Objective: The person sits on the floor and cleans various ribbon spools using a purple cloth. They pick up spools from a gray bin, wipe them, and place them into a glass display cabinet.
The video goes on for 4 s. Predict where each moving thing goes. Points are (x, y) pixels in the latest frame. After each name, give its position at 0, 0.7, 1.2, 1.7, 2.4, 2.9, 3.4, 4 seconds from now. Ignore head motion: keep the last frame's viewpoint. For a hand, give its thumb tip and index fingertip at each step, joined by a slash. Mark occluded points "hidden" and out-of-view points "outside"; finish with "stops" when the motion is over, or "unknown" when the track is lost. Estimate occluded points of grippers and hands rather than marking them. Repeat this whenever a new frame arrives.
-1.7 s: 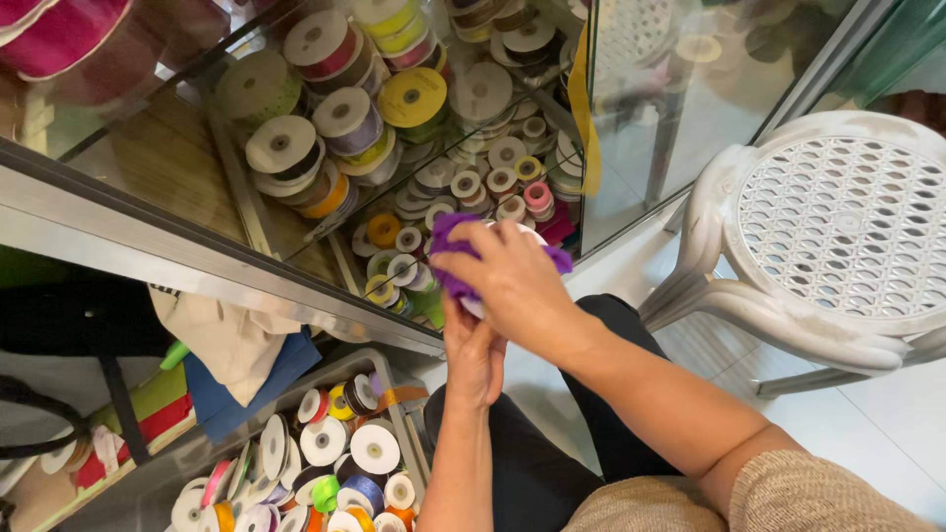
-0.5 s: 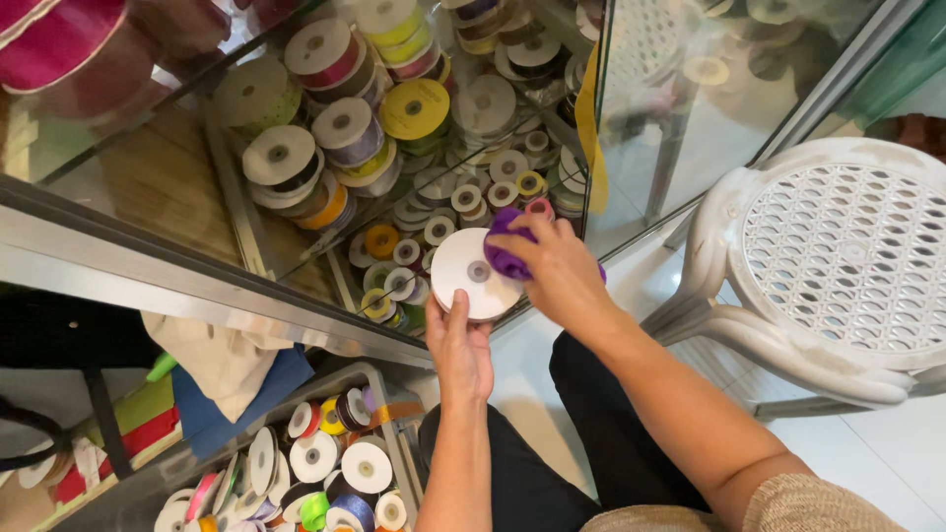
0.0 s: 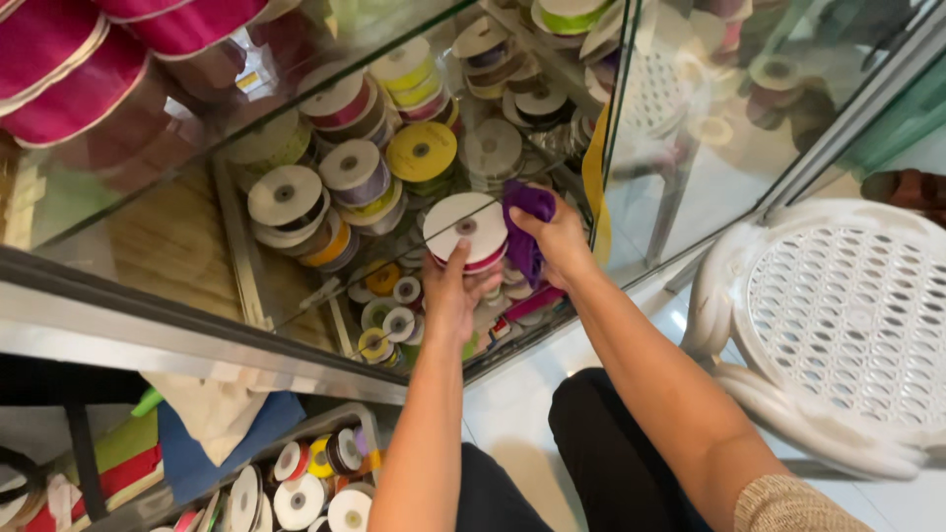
purple cloth: (525, 225) (476, 169) (457, 164) (463, 260) outside outside outside outside
white spool of magenta ribbon: (466, 231) (425, 164) (416, 142) stops
left hand: (463, 237)/(443, 239) (427, 177)/(418, 183) (438, 176)/(413, 172) (442, 271)/(435, 258) outside outside outside outside
right hand: (508, 208)/(523, 189) (461, 147)/(473, 144) (440, 146)/(457, 139) (445, 241)/(465, 234) outside/(280, 531) outside outside outside

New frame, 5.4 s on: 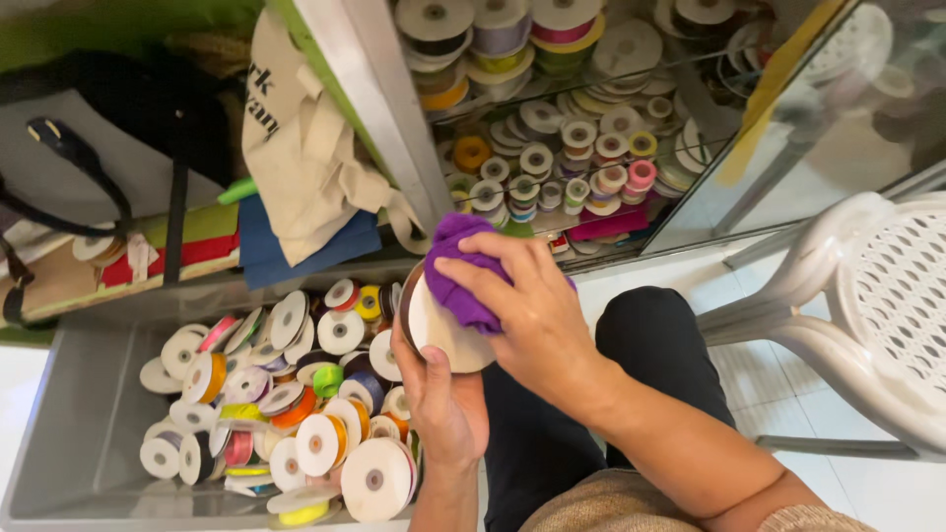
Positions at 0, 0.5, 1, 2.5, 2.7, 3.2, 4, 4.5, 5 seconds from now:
purple cloth: (467, 269) (526, 286) (552, 251) (611, 237) (614, 202) (599, 247) (611, 216) (698, 167) (675, 95)
white spool of dark brown ribbon: (448, 316) (493, 279) (600, 234) (596, 237) (622, 239) (583, 215) (619, 197) (614, 177) (617, 73)
left hand: (429, 345)/(407, 294) (439, 318)/(420, 271) (513, 287)/(508, 239) (524, 265)/(511, 224) (557, 261)/(547, 223) (513, 241)/(508, 206) (559, 216)/(550, 195) (561, 173)/(567, 170) (609, 91)/(572, 72)
right hand: (474, 294)/(444, 262) (534, 316)/(504, 283) (538, 284)/(533, 239) (615, 271)/(595, 225) (612, 246)/(605, 188) (614, 278)/(581, 241) (632, 247)/(594, 208) (677, 164)/(691, 123) (675, 68)/(679, 68)

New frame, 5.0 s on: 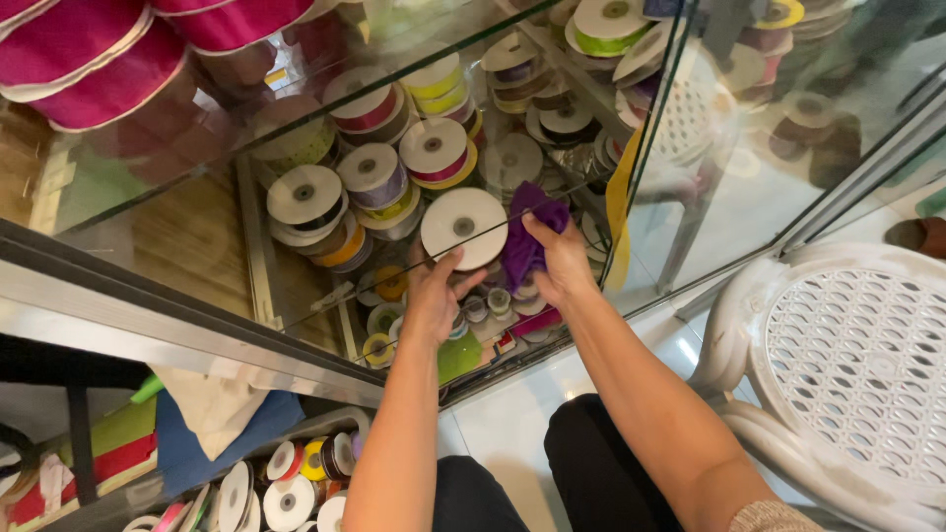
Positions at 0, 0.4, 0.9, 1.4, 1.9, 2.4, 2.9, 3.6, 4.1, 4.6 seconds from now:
purple cloth: (531, 229) (494, 161) (478, 165) (468, 165) (459, 274) (316, 506) outside outside outside outside
white spool of dark brown ribbon: (464, 228) (431, 158) (434, 141) (427, 142) hidden hidden hidden hidden hidden hidden
left hand: (461, 245)/(432, 225) (445, 170)/(392, 164) (448, 176)/(412, 167) (458, 186)/(439, 162) (453, 333)/(442, 301) outside outside outside outside outside
right hand: (520, 210)/(530, 202) (482, 142)/(500, 138) (459, 147)/(475, 144) (457, 160)/(471, 147) (455, 253)/(455, 259) (295, 479)/(304, 481) outside outside outside outside

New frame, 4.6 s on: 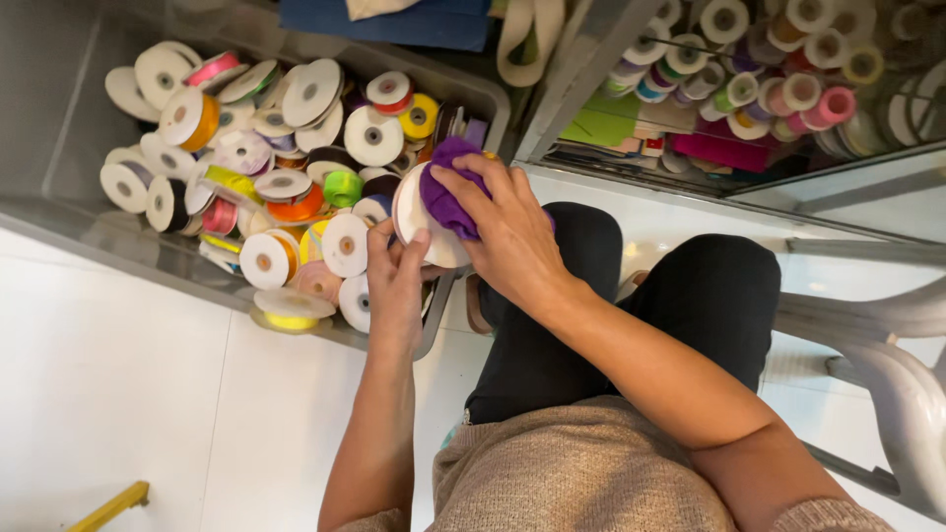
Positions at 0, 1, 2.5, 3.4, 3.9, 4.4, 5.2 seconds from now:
purple cloth: (455, 188) (696, 183) (776, 200) (792, 201) (911, 149) (926, 150) (934, 105)
white spool of magenta ribbon: (433, 216) (639, 144) (743, 142) (760, 151) (824, 160) (898, 112) (894, 35)
left hand: (421, 230)/(407, 217) (609, 162)/(599, 133) (684, 154)/(684, 124) (701, 160)/(695, 130) (788, 159)/(765, 126) (884, 126)/(826, 79) (874, 52)/(821, 29)
right hand: (462, 224)/(436, 169) (676, 238)/(690, 172) (751, 254)/(774, 187) (764, 261)/(794, 192) (868, 205)/(919, 121) (883, 197)/(942, 130) outside

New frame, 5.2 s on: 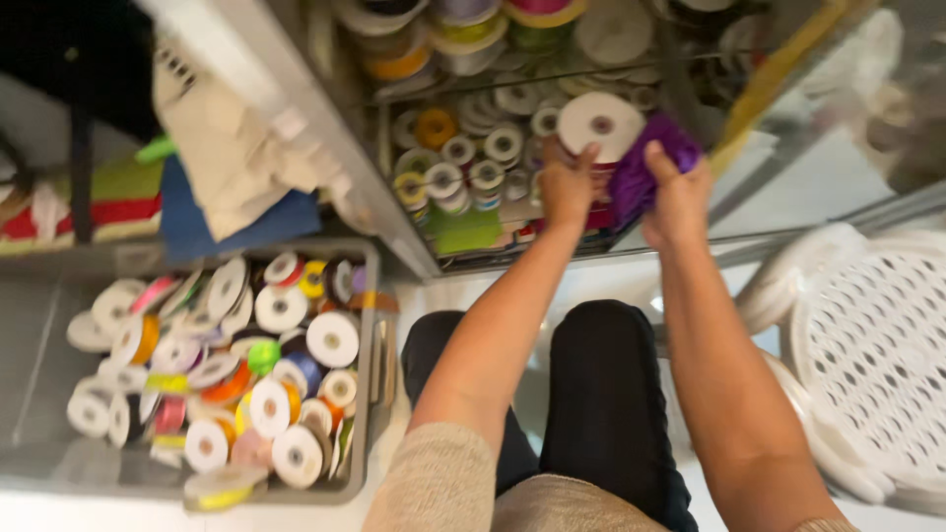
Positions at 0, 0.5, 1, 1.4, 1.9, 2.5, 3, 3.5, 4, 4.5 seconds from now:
purple cloth: (650, 166) (645, 172) (535, 237) (393, 298) (334, 341) (334, 344) (309, 328) (284, 319) (364, 279) (422, 282)
white spool of magenta ribbon: (600, 130) (612, 113) stops
small white spool of copper ribbon: (279, 307) (279, 307) (279, 307) (279, 307) (291, 301) (278, 304) (285, 331) (309, 335) (349, 295) (412, 260)
left hand: (594, 143)/(561, 136) (610, 169)/(579, 130) (460, 290)/(463, 261) (234, 315)/(232, 309) (282, 299)/(253, 297) (272, 310)/(241, 302) (255, 342)/(249, 331) (254, 351)/(265, 322) (296, 314)/(285, 276) (369, 277)/(373, 237)
right hand: (649, 139)/(661, 130) (646, 148)/(661, 131) (535, 218)/(547, 198) (384, 271)/(392, 264) (318, 316)/(328, 310) (314, 326)/(325, 315) (298, 338)/(292, 300) (302, 347)/(266, 317) (383, 313)/(346, 276) (426, 312)/(400, 275)

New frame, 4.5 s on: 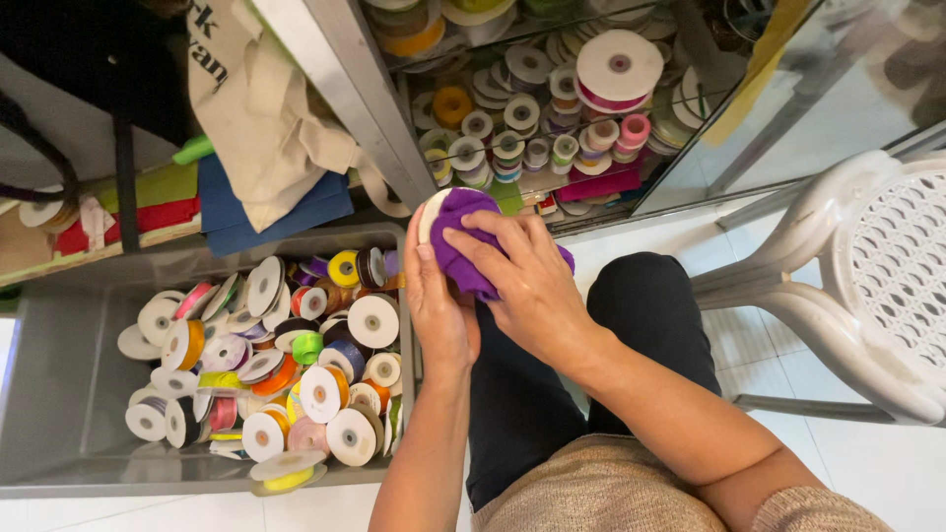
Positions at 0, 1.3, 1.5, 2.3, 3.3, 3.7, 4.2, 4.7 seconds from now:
purple cloth: (470, 241) (572, 211) (587, 184) (609, 184) (682, 82) (674, 81) (665, 115) (463, 232)
small white spool of copper ribbon: (449, 232) (533, 206) (553, 209) (583, 167) (635, 44) (630, 47) (619, 61) (574, 85)
left hand: (416, 246)/(414, 210) (483, 214)/(488, 179) (503, 215)/(508, 182) (566, 171)/(542, 142) (631, 49)/(593, 44) (616, 61)/(587, 52) (616, 101)/(581, 68) (394, 280)/(389, 263)
right hand: (476, 271)/(450, 235) (579, 248)/(561, 207) (587, 221)/(573, 177) (611, 225)/(597, 179) (674, 52)/(689, 39) (671, 54)/(684, 49) (677, 88)/(681, 78) (458, 205)/(462, 203)

